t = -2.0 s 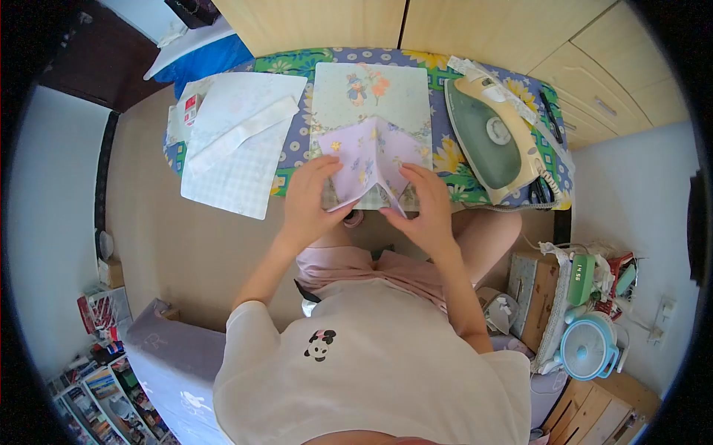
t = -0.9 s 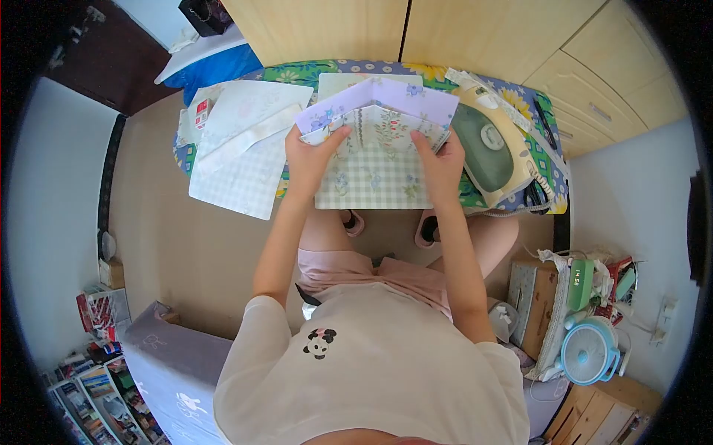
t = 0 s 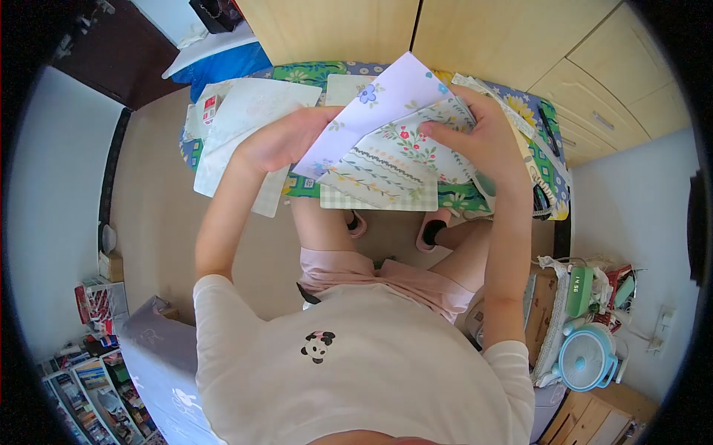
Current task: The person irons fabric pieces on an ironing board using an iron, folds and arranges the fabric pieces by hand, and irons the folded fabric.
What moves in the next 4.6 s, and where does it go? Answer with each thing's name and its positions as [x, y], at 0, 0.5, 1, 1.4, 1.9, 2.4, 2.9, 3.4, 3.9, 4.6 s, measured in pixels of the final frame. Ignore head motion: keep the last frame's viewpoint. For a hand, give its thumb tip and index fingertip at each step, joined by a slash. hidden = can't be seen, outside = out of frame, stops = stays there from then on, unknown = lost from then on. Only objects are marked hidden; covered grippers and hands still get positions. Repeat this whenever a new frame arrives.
lavender floral fabric: [384, 98] [374, 94] [369, 88] [326, 102] [316, 113] [377, 182] [380, 183] [366, 188] [373, 171] [390, 157]
white floral striped fabric: [401, 156] [400, 150] [398, 144] [378, 132] [386, 141] hidden hidden hidden hidden hidden
left hand: [316, 93]/[364, 115] [368, 112]/[379, 127] [371, 140]/[378, 124] [350, 130]/[354, 111] [343, 142]/[350, 121] [330, 177]/[356, 151] [379, 162]/[383, 168] [368, 174]/[367, 176] [345, 133]/[349, 143] [355, 104]/[378, 128]
right hand: [426, 128]/[426, 96] [417, 119]/[417, 80] [412, 114]/[415, 74] [444, 125]/[491, 93] [411, 150]/[403, 132] [432, 160]/[426, 162] [413, 133]/[390, 128] [384, 162]/[382, 143] [409, 156]/[410, 147] [415, 162]/[407, 153]

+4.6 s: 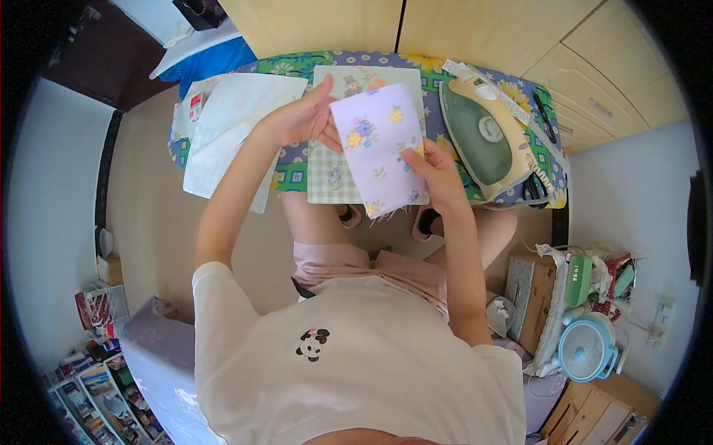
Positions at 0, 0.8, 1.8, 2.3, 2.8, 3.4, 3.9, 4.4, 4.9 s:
lavender floral fabric: [379, 148] [377, 157] [383, 140] [392, 135] [392, 126] [395, 149] [370, 139] [367, 155] [364, 157]
left hand: [340, 95]/[366, 118] [354, 157]/[355, 137] [372, 152]/[361, 126] [396, 159]/[392, 142] [388, 153]/[372, 129] [384, 149]/[398, 133] [335, 129]/[360, 100] [321, 152]/[322, 116] [318, 164]/[321, 140]
right hand: [405, 152]/[397, 142] [399, 158]/[400, 144] [382, 178]/[393, 152] [397, 129]/[395, 131] [401, 123]/[396, 128] [438, 112]/[440, 97] [416, 189]/[389, 158] [409, 167]/[415, 148] [406, 173]/[413, 155]

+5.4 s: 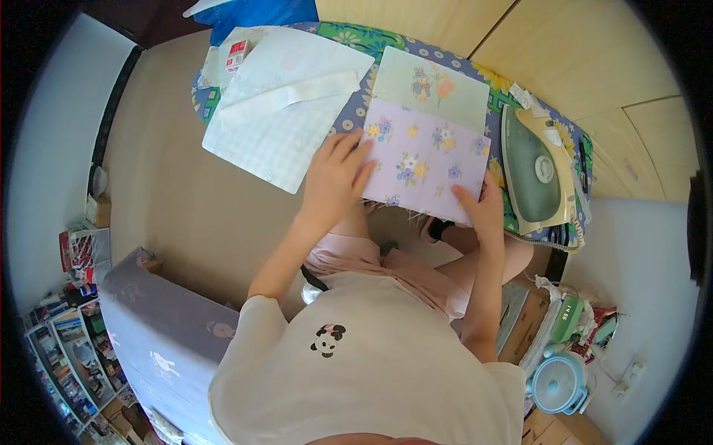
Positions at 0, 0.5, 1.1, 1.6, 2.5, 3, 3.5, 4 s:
left hand: [369, 165]/[369, 143] [364, 180]/[363, 160] [436, 175]/[444, 144] [429, 175]/[437, 137] [416, 217]/[431, 170] [427, 217]/[432, 171] [445, 198]/[444, 185] [440, 171]/[441, 171]
right hand: [455, 188]/[465, 169] [453, 188]/[466, 164] [462, 187]/[471, 169] [461, 187]/[474, 168] [457, 187]/[473, 167] [481, 185]/[492, 165] [451, 198]/[477, 165] [456, 193]/[485, 172]

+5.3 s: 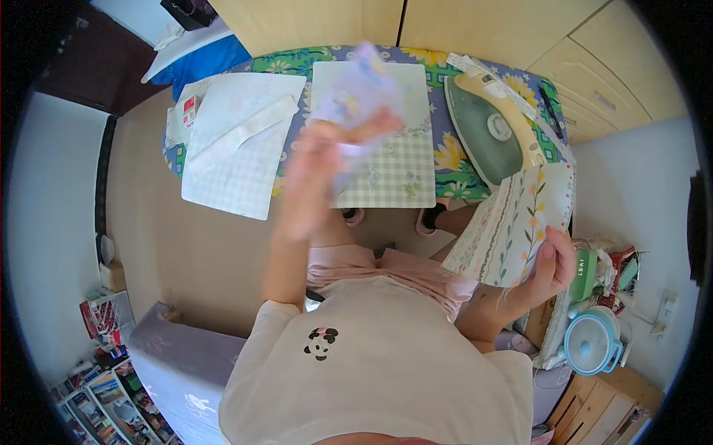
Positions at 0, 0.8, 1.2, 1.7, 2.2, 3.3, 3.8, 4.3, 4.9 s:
lavender floral fabric: [356, 111] [371, 166] [364, 173] [367, 171] [365, 165] [362, 168] stops
white floral striped fabric: [515, 225] [368, 75] [345, 89] stops
left hand: [336, 150]/[353, 148] [327, 215]/[331, 210] [330, 214]/[332, 210] [330, 217]/[325, 212] [327, 214]/[324, 211] [321, 210]/[323, 212] [318, 207]/[319, 200] [317, 207]/[311, 198] [303, 199]/[298, 189]
right hand: [542, 244]/[545, 227] [429, 75]/[426, 60] [338, 148]/[335, 139] [326, 151]/[319, 133] [334, 137]/[325, 119] [332, 126]/[341, 126] [335, 126]/[343, 123] [333, 126]/[343, 122] [331, 123]/[342, 112]

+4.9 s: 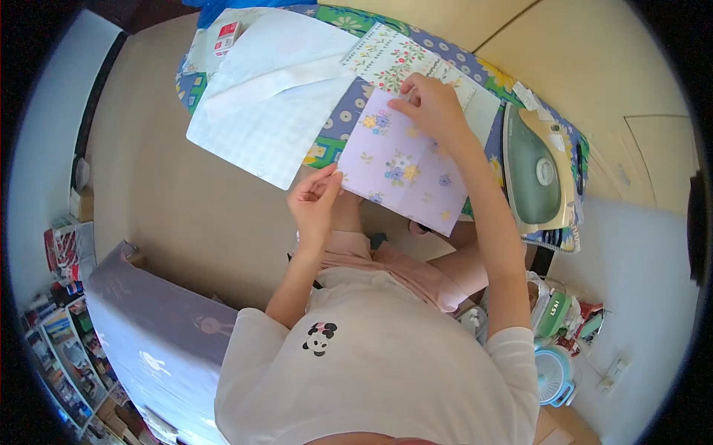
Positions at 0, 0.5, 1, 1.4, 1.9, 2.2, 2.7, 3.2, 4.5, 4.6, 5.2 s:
lavender floral fabric: [405, 164] [413, 170] [416, 170] [415, 169] [415, 169] [416, 169] [419, 171] [429, 174] [431, 167] stops
left hand: [337, 177]/[333, 164] [329, 176]/[326, 164] [333, 176]/[332, 165] [333, 176]/[334, 164] [335, 174]/[339, 164] [334, 173]/[339, 161] [332, 179]/[337, 170] [382, 175]/[388, 164] [430, 164]/[437, 127] [434, 169]/[442, 132] [437, 162]/[443, 124]
right hand: [392, 106]/[406, 98] [449, 151]/[457, 135] [441, 153]/[451, 134] [437, 137]/[445, 133] [437, 142]/[446, 136] [438, 138]/[449, 131] [453, 225]/[441, 225] [457, 215]/[447, 218] [448, 151]/[460, 130] [453, 129]/[463, 110] [424, 51]/[429, 46]

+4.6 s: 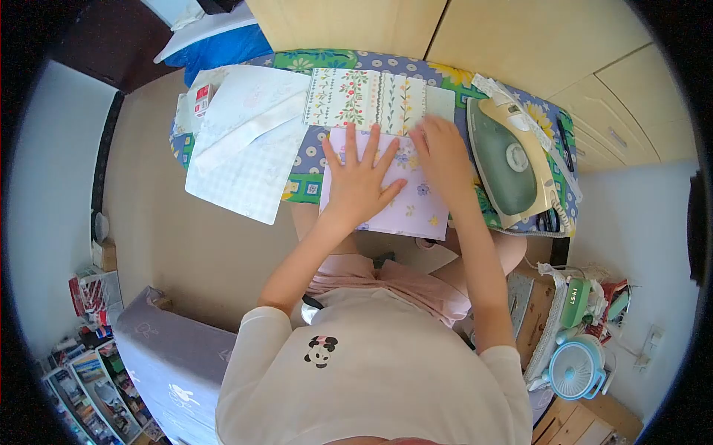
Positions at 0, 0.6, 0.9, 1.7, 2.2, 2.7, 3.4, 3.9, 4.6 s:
lavender floral fabric: [387, 182] [387, 182] [387, 182] [387, 182] [387, 182] [374, 138] [353, 183] [254, 114] [254, 114]
white floral striped fabric: [365, 100] [367, 93] [385, 31] [387, 176] [391, 175] [383, 190] [337, 221] [246, 151] [245, 149]
green gingham cartoon fabric panel: [440, 102] [440, 102] [440, 102] [440, 102] [440, 102] [440, 102] [440, 102] [396, 148] [321, 124]
left hand: [401, 182]/[399, 145] [401, 175]/[399, 137] [395, 168]/[390, 132] [367, 207]/[365, 188] [342, 200]/[343, 196] [391, 237]/[385, 188] [325, 197]/[309, 171] [243, 161]/[221, 140] [237, 196]/[236, 177]
right hand: [410, 139]/[417, 119] [370, 73]/[375, 66] [404, 21]/[409, 19] [401, 151]/[403, 143] [421, 162]/[411, 135] [407, 143]/[417, 132] [356, 151]/[342, 152] [434, 227]/[427, 209] [430, 200]/[470, 147]

